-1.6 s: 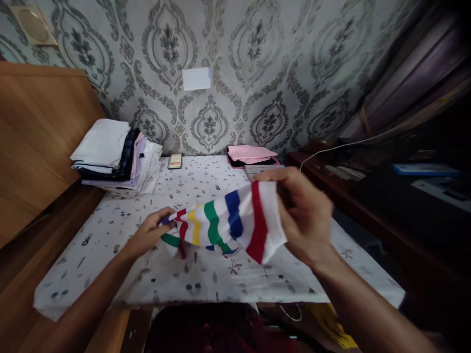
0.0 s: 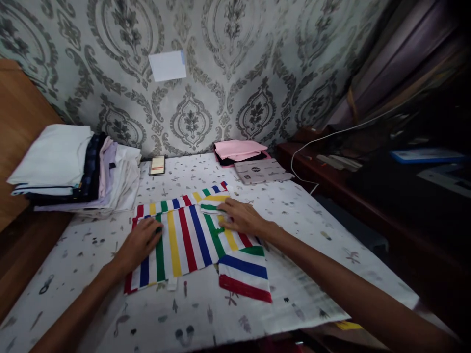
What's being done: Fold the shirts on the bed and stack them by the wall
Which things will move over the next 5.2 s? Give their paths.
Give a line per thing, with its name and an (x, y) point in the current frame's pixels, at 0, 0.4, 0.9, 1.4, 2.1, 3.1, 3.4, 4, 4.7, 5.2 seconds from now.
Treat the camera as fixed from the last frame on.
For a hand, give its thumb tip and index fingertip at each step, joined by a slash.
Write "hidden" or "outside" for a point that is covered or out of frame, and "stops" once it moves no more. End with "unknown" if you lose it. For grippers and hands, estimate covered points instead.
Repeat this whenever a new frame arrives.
multicolored striped shirt: (193, 240) (194, 238) (194, 233) (192, 233) (187, 228) (192, 233) (192, 234) (191, 239) (194, 244) (199, 235)
left hand: (160, 232)/(164, 228) (161, 228)/(164, 215) (187, 213)/(186, 200) (155, 199)/(149, 191) (158, 260)/(160, 237) (154, 194)/(155, 189) (152, 192)/(152, 193) (148, 211)/(151, 214) (223, 213)/(224, 205) (213, 193)/(212, 195)
right hand: (220, 217)/(218, 209) (220, 181)/(216, 181) (186, 201)/(180, 194) (208, 186)/(208, 178) (250, 308)/(228, 289) (209, 171)/(208, 169) (196, 163)/(198, 163) (224, 191)/(223, 185) (230, 183)/(228, 180) (230, 183)/(227, 182)

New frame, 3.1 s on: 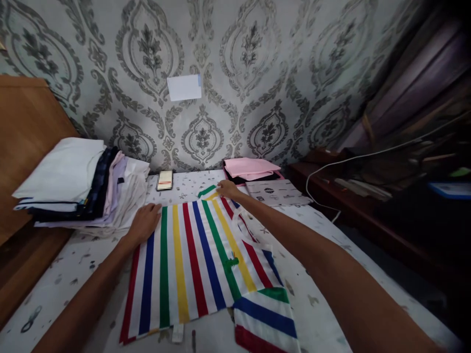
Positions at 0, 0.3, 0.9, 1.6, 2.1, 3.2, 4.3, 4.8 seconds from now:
multicolored striped shirt: (199, 260) (199, 261) (200, 272) (203, 277) (209, 267) (206, 274) (201, 271) (199, 269)
left hand: (160, 213)/(162, 206) (159, 210)/(158, 211) (153, 234)/(156, 237) (237, 242)/(238, 233) (226, 218)/(225, 220) (242, 242)/(243, 237) (200, 267)/(200, 242) (196, 248)/(186, 235)
right hand: (219, 189)/(217, 187) (205, 180)/(207, 180) (238, 216)/(237, 208) (242, 205)/(240, 201) (242, 204)/(238, 203) (247, 202)/(239, 198) (193, 231)/(186, 231) (187, 229)/(181, 228)

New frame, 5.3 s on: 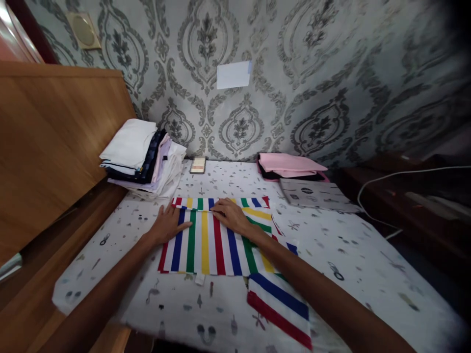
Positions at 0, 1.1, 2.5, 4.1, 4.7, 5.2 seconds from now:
multicolored striped shirt: (221, 241) (219, 242) (225, 238) (225, 223) (225, 224) (227, 226)
left hand: (190, 221)/(182, 205) (194, 213)/(182, 198) (174, 253)/(175, 252) (185, 228)/(179, 224) (183, 227)/(178, 223) (180, 225)/(177, 222)
right hand: (213, 211)/(209, 211) (241, 204)/(245, 194) (311, 302)/(287, 287) (297, 247)/(294, 248) (300, 250)/(302, 253) (296, 244)/(294, 243)

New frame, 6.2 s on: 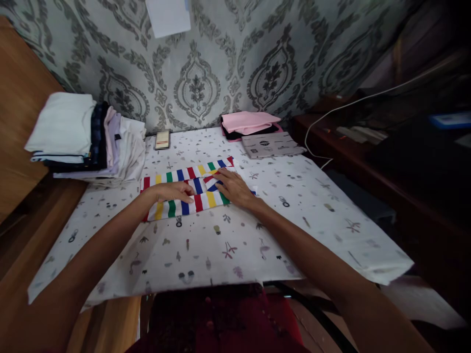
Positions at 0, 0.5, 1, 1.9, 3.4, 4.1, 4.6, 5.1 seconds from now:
left hand: (195, 203)/(192, 201) (162, 211)/(163, 206) (153, 194)/(149, 185) (172, 200)/(168, 185) (210, 193)/(208, 192) (185, 202)/(181, 202) (150, 203)/(149, 200) (147, 190)/(150, 182)
right hand: (217, 183)/(211, 177) (216, 183)/(210, 177) (215, 179)/(210, 172) (228, 184)/(223, 176) (255, 196)/(254, 199) (254, 195)/(254, 198) (252, 194)/(252, 195) (183, 215)/(182, 219)

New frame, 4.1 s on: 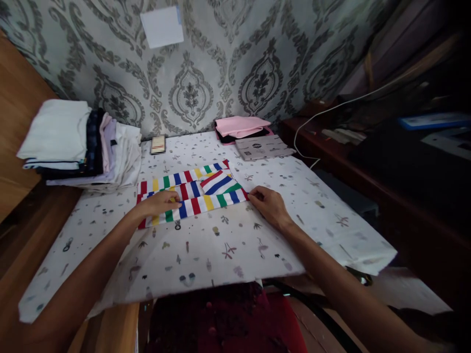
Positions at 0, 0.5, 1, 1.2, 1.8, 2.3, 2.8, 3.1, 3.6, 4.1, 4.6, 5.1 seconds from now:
multicolored striped shirt: (190, 193) (189, 194) (188, 192) (190, 192) (193, 186) (203, 188) (205, 186) (207, 186) (206, 188) stops
left hand: (183, 205)/(179, 206) (148, 207)/(146, 205) (145, 195)/(148, 186) (140, 182)/(143, 179) (148, 171)/(148, 169) (189, 172)/(188, 171) unknown
right hand: (250, 195)/(250, 199) (248, 194)/(247, 195) (182, 217)/(181, 222) (148, 229)/(149, 228) (160, 212)/(155, 211) (199, 207)/(203, 202) (203, 208)/(205, 202) (206, 196)/(203, 192) (185, 174)/(183, 174) (187, 179)/(184, 173) (186, 180)/(184, 174) (181, 181)/(181, 175)

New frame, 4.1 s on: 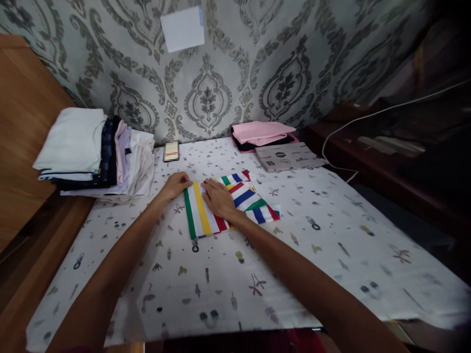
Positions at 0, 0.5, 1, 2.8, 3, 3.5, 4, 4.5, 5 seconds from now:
multicolored striped shirt: (222, 204) (223, 206) (222, 206) (225, 206) (233, 199) (251, 195) (252, 198) (244, 197) (250, 197)
left hand: (191, 183)/(188, 185) (183, 191)/(182, 190) (196, 237)/(193, 237) (205, 210)/(195, 209) (227, 185)/(216, 184) (257, 191)/(249, 178) (262, 197)/(255, 183) (231, 178)/(227, 171) (259, 219)/(247, 196)
right hand: (204, 193)/(200, 185) (203, 194)/(200, 186) (198, 196)/(196, 188) (222, 178)/(215, 175) (243, 172)/(226, 170) (271, 173)/(244, 169) (266, 175)/(260, 167) (237, 202)/(237, 186) (250, 186)/(243, 181)

